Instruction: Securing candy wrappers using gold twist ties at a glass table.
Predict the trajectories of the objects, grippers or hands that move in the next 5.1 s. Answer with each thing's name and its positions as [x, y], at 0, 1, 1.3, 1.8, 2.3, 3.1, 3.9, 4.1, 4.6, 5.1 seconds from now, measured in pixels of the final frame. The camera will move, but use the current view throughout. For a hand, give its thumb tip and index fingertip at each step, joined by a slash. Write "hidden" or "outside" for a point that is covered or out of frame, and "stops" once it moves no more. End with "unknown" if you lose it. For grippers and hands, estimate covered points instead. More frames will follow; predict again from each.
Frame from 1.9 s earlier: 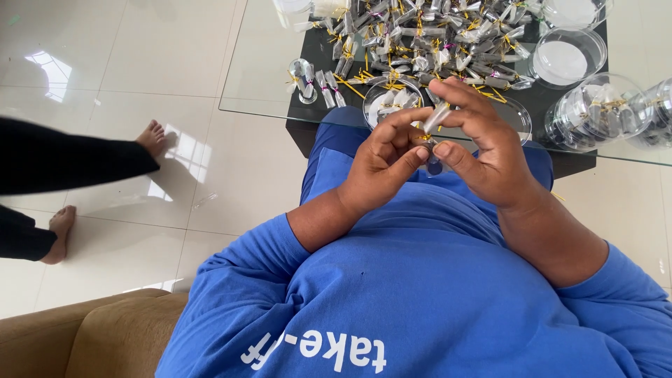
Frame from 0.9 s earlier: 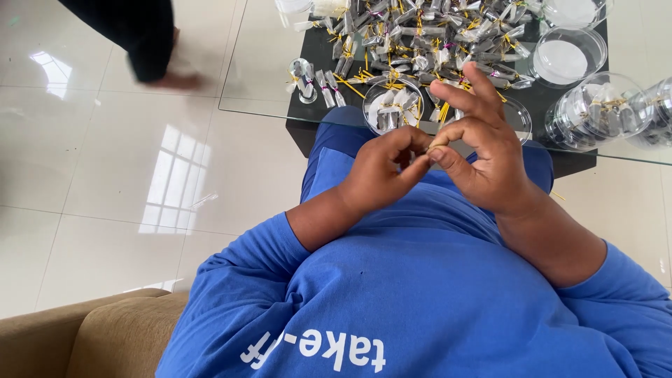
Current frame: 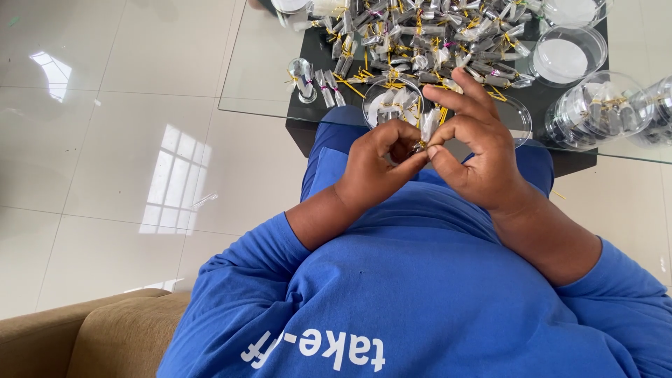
clear-wrapped dark candy with gold twist tie: [423, 142] [426, 136] [412, 135] [416, 142] [415, 145] [412, 149] [411, 152] [411, 156] [414, 157] [422, 146]
left hand: [430, 155]/[418, 147] [417, 141]/[420, 139] [409, 127]/[420, 128] [415, 135]/[420, 146] [420, 140]/[419, 142] [418, 141]/[415, 148] [412, 142]/[414, 143] [412, 147]/[411, 146] [416, 146]/[412, 152] [416, 142]/[427, 113]
right hand: [432, 145]/[434, 149] [445, 133]/[447, 138] [441, 131]/[439, 118] [430, 134]/[430, 131] [427, 139]/[426, 140] [424, 140]/[431, 147] [419, 145]/[419, 145] [424, 144]/[427, 149] [426, 145]/[428, 145] [435, 138]/[433, 142]

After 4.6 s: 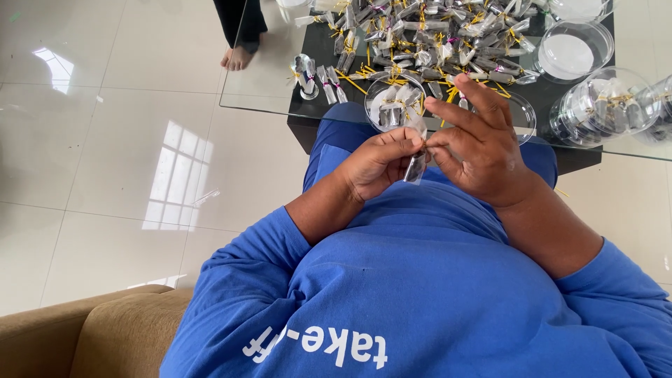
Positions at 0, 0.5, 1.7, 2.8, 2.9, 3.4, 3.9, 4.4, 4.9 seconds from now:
clear-wrapped dark candy with gold twist tie: [417, 153] [425, 142] [426, 127] [420, 124] [415, 119] [412, 109] [395, 72] [401, 95] [400, 102]
left hand: [418, 142]/[415, 148] [419, 138]/[430, 108] [432, 154]/[421, 152] [416, 131]/[410, 133] [414, 127]/[408, 126] [411, 119]/[408, 129] [403, 80]/[398, 94] [401, 86]/[398, 98] [414, 131]/[407, 97]
right hand: [429, 142]/[431, 141] [438, 134]/[436, 138] [437, 139]/[434, 139] [423, 134]/[426, 136] [424, 130]/[427, 132] [427, 118]/[424, 124] [410, 100]/[417, 80] [408, 93]/[413, 90] [408, 94]/[413, 90]

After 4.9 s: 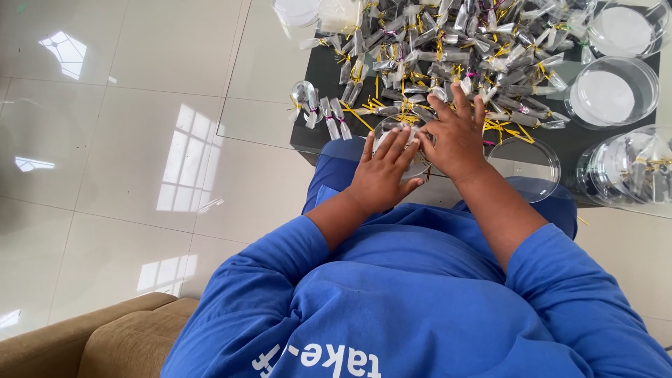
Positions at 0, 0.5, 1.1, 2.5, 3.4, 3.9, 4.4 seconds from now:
left hand: [422, 180]/[417, 142] [417, 186]/[413, 146] [419, 187]/[418, 137] [405, 100]/[407, 72] [405, 81]/[394, 72] [375, 58]/[378, 55] [382, 78]/[385, 69]
right hand: [419, 134]/[425, 130] [417, 139]/[420, 134] [442, 148]/[441, 133] [444, 149]/[445, 134] [448, 146]/[446, 132] [450, 146]/[449, 132] [444, 150]/[443, 135]

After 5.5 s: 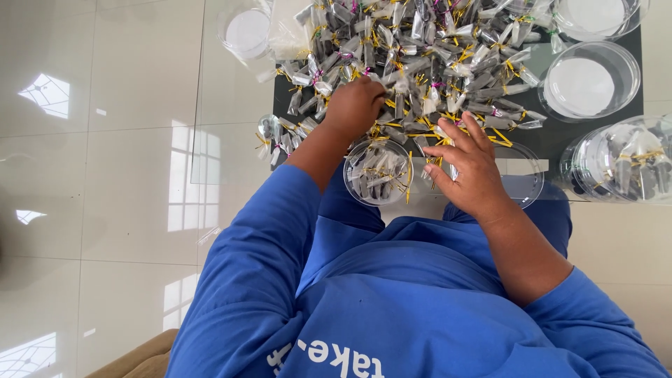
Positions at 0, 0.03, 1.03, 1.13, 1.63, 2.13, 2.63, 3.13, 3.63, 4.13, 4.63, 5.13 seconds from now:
clear-wrapped dark candy with gold twist tie: hidden hidden [402, 235] [396, 244] [376, 251] [385, 239] [376, 235] [377, 232] [401, 242] [393, 238] [387, 227] [381, 224]
left hand: [381, 100]/[383, 96] [380, 99]/[383, 94] [399, 232]/[406, 226] [395, 242]/[403, 239] [383, 230]/[380, 240] [383, 240]/[387, 238] [385, 241]/[385, 237] [384, 236]/[379, 228] [396, 261]/[403, 236] [400, 235]/[388, 199] [387, 231]/[389, 224] [386, 231]/[377, 196]
right hand: [429, 166]/[426, 151] [429, 165]/[426, 151] [406, 224]/[413, 221] [399, 234]/[405, 232] [380, 242]/[383, 241] [391, 226]/[391, 227] [384, 238]/[384, 238] [386, 234]/[389, 238] [407, 214]/[407, 218] [394, 231]/[394, 234] [395, 227]/[396, 227] [385, 236]/[386, 238]

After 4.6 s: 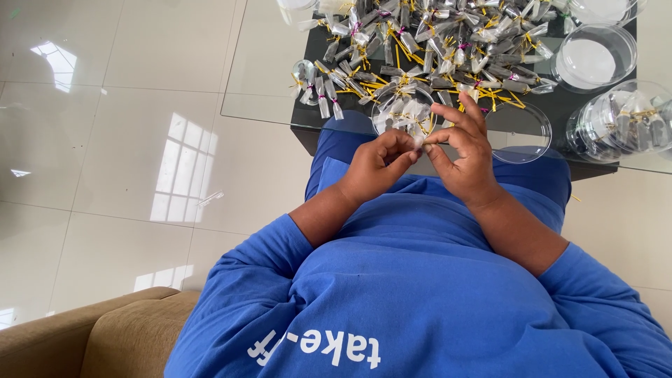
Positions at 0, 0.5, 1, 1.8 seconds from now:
left hand: [414, 153]/[418, 145] [413, 154]/[407, 124] [409, 151]/[404, 111] [411, 155]/[399, 160]
right hand: [425, 142]/[426, 142] [415, 151]/[416, 151] stops

